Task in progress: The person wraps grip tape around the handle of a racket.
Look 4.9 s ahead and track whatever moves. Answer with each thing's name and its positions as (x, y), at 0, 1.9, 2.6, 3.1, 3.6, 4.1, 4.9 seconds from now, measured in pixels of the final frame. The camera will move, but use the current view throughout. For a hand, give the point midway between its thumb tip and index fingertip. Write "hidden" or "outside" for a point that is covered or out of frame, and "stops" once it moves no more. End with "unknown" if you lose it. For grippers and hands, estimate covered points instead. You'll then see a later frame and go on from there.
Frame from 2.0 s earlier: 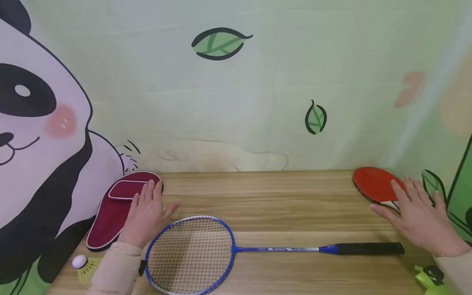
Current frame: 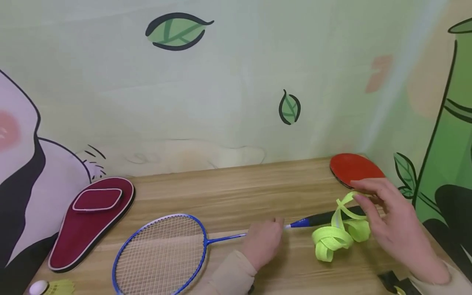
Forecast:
blue badminton racket: (247, 234) (186, 201) (175, 194) (176, 197) (181, 198) (176, 198) (178, 200)
neon yellow grip tape: (339, 231) (338, 219) (322, 216) (302, 209) (288, 210) (285, 212) (280, 207)
left hand: (271, 224) (223, 176) (226, 178) (232, 180) (237, 180) (235, 178) (240, 185)
right hand: (341, 189) (371, 189) (307, 223) (297, 187) (273, 191) (269, 185) (264, 171)

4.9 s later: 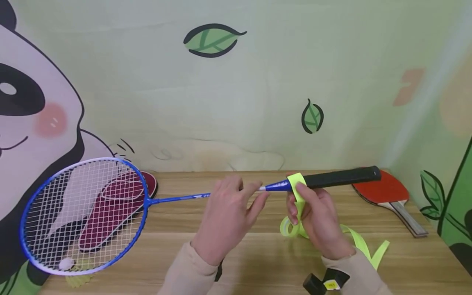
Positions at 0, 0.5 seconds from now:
left hand: (261, 187) (286, 217)

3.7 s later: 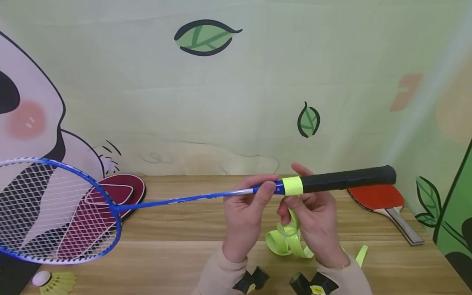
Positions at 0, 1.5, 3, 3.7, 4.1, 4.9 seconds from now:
blue badminton racket: (183, 199) (180, 197) (174, 198) (175, 194) (173, 188) (173, 193)
neon yellow grip tape: (291, 223) (296, 226) (289, 225) (291, 223) (291, 223) (287, 208)
right hand: (283, 177) (282, 193) (276, 193) (280, 183) (277, 193) (278, 189)

